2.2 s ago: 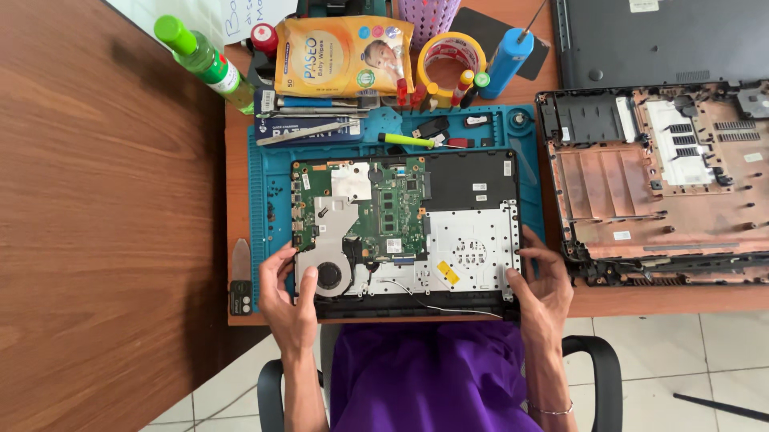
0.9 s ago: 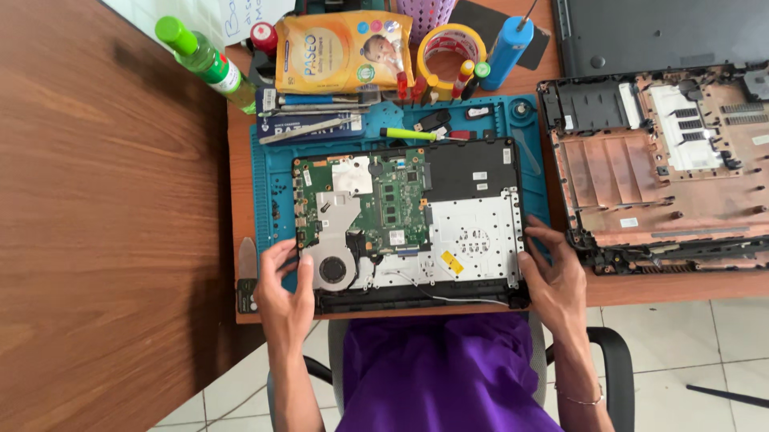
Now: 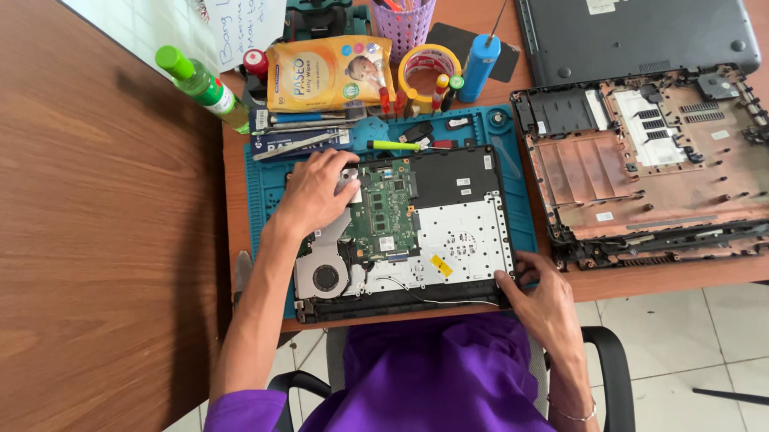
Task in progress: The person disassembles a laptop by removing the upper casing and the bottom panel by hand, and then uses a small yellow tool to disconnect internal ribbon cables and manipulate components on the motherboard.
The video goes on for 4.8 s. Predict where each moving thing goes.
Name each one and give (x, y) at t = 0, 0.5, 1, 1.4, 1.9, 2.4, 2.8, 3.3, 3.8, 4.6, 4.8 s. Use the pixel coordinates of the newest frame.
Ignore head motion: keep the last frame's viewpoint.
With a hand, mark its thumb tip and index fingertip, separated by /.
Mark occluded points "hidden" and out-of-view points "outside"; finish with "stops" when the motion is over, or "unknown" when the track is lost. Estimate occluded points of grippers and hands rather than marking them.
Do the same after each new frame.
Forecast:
open laptop chassis with green motherboard: (399, 233) (398, 235) (398, 235) (398, 221) (401, 217) (405, 202) (411, 202) (426, 201) (448, 203) (453, 210) (454, 209)
left hand: (356, 184)/(354, 161) (356, 182)/(355, 158) (351, 184)/(346, 161) (334, 195)/(325, 169) (327, 193)/(326, 170) (322, 187)/(318, 169) (328, 189)/(322, 166) (291, 213)/(300, 208) (296, 210)/(301, 201) (270, 208)/(274, 198) (268, 206)/(273, 197)
right hand: (498, 274)/(518, 253) (502, 276)/(520, 258) (509, 272)/(509, 249) (529, 246)/(513, 236) (563, 235)/(525, 229) (472, 270)/(470, 233) (491, 254)/(485, 231) (511, 239)/(500, 217) (528, 242)/(519, 216) (533, 247)/(524, 224) (535, 247)/(525, 225)

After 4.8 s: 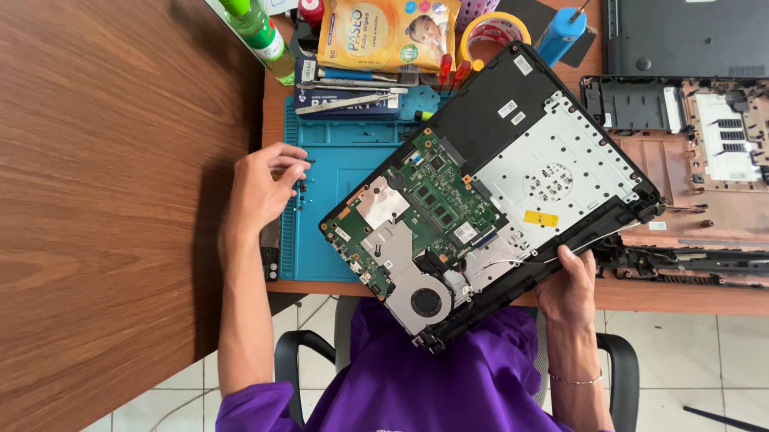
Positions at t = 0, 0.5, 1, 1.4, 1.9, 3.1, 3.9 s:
open laptop chassis with green motherboard: (485, 198) (481, 206) (473, 211) (457, 202) (421, 168) (431, 257) (438, 222)
left hand: (298, 164)/(304, 156) (346, 174)/(359, 178) (346, 211)/(362, 215) (337, 239)/(354, 235) (344, 257)/(362, 249) (292, 263)/(299, 255) (318, 246)/(312, 245)
right hand: (565, 250)/(557, 225) (567, 247)/(561, 222) (577, 252)/(549, 223) (556, 268)/(522, 241) (589, 287)/(534, 250) (538, 236)/(520, 231) (522, 218)/(547, 173)

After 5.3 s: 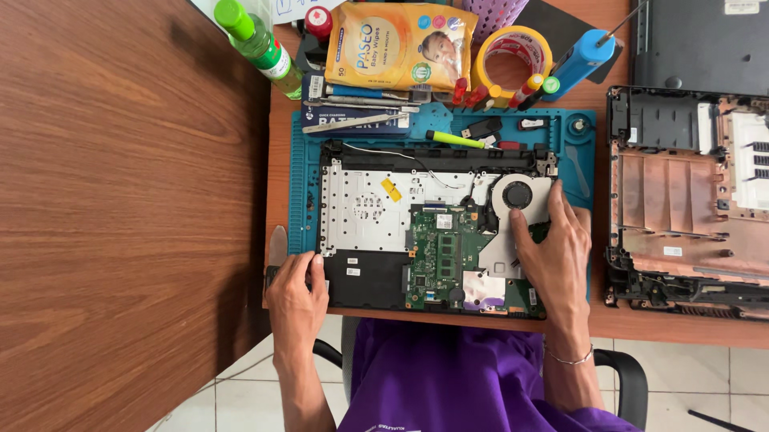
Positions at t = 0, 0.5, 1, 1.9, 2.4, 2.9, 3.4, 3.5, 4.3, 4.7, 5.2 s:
open laptop chassis with green motherboard: (437, 232) (437, 229) (437, 229) (437, 229) (437, 229) (437, 229) (437, 229) (436, 228) (440, 217) stops
small yellow-green handled tool: (465, 142) (465, 142) (465, 142) (465, 142) (469, 146) (460, 139) (314, 180) (317, 175) (307, 174) (319, 166) (416, 203)
left hand: (318, 257)/(315, 256) (320, 256)/(313, 249) (430, 233)/(430, 215) (341, 214)/(338, 199) (442, 146)/(451, 138) (421, 137)/(435, 127) (310, 203)/(307, 200) (310, 200)/(310, 198) (299, 198)/(310, 192) (310, 193)/(312, 188) (400, 210)/(402, 201)
right hand: (513, 213)/(561, 180) (508, 222)/(538, 185) (463, 238)/(456, 212) (454, 230)/(457, 216) (453, 234)/(460, 218) (455, 234)/(461, 217) (529, 181)/(546, 153) (540, 177)/(546, 151) (582, 186)/(565, 148) (522, 186)/(537, 153) (448, 229)/(450, 208)

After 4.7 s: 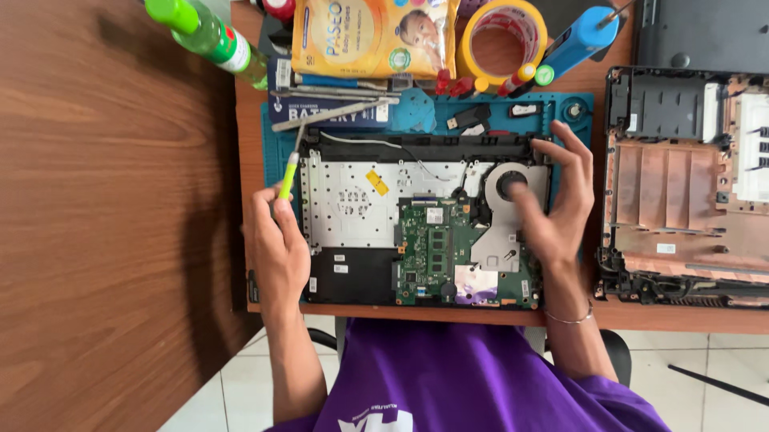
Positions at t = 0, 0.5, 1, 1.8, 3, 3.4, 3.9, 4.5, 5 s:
small yellow-green handled tool: (291, 170) (397, 218) (410, 220) hidden hidden hidden hidden hidden hidden
left hand: (283, 201)/(286, 192) (380, 222)/(382, 213) (381, 222)/(393, 213) (391, 232)/(399, 216) (419, 228)/(418, 227) stops
right hand: (515, 187)/(532, 149) (435, 231)/(437, 210) (432, 228)/(436, 210) (431, 227)/(433, 210) (443, 229)/(441, 206) stops

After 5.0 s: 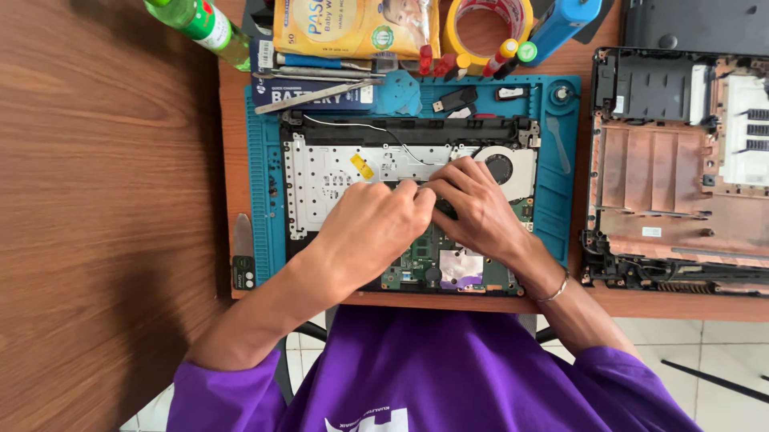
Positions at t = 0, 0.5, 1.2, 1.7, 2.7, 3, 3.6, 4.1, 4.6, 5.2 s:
left hand: (404, 212)/(407, 205) (409, 209)/(412, 203) (406, 213)/(406, 204) (405, 214)/(405, 210) (408, 217)/(403, 223) (409, 211)/(406, 216) (407, 217)/(406, 226) (408, 214)/(406, 219) (399, 210)/(401, 209) (396, 208)/(373, 206)
right hand: (431, 212)/(430, 191) (435, 215)/(432, 192) (429, 213)/(427, 191) (433, 216)/(430, 191) (440, 216)/(429, 192) (436, 215)/(431, 195) (441, 215)/(432, 196) (445, 212)/(433, 196) (446, 212)/(437, 189) (456, 205)/(440, 195)

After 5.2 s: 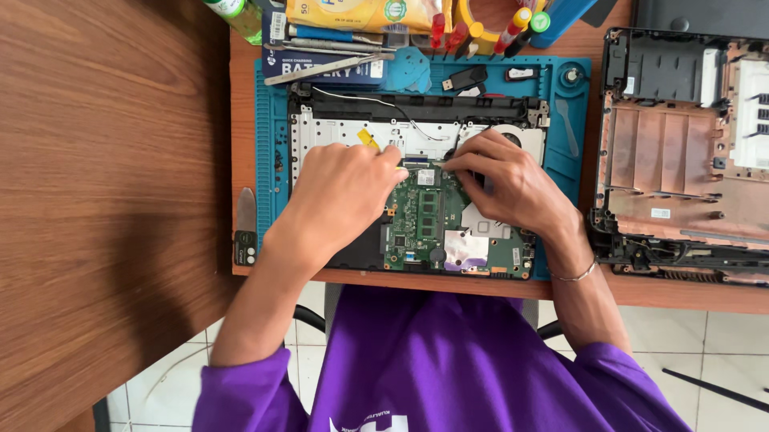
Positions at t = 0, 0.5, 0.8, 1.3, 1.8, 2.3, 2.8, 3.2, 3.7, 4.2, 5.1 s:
small yellow-green handled tool: hidden (376, 183) (382, 193) (388, 192) (393, 188) (392, 185) (372, 123) (394, 95) (427, 79) (417, 76) (417, 76)
left hand: (403, 177)/(380, 175) (382, 191)/(373, 188) (391, 198)/(383, 193) (402, 191)/(409, 192) (408, 189)/(418, 190) (406, 186)/(416, 191) (370, 135)/(370, 126) (386, 97)/(390, 90) (419, 79)/(421, 72) (413, 185)/(409, 181) (412, 207)/(422, 191)
right hand: (463, 180)/(447, 168) (456, 208)/(441, 183) (452, 209)/(422, 191) (436, 192)/(441, 179) (433, 187)/(442, 179) (433, 188)/(439, 176) (437, 187)/(439, 175) (446, 184)/(441, 171) (447, 185)/(447, 177) (442, 192)/(452, 181) (441, 190)/(453, 184)

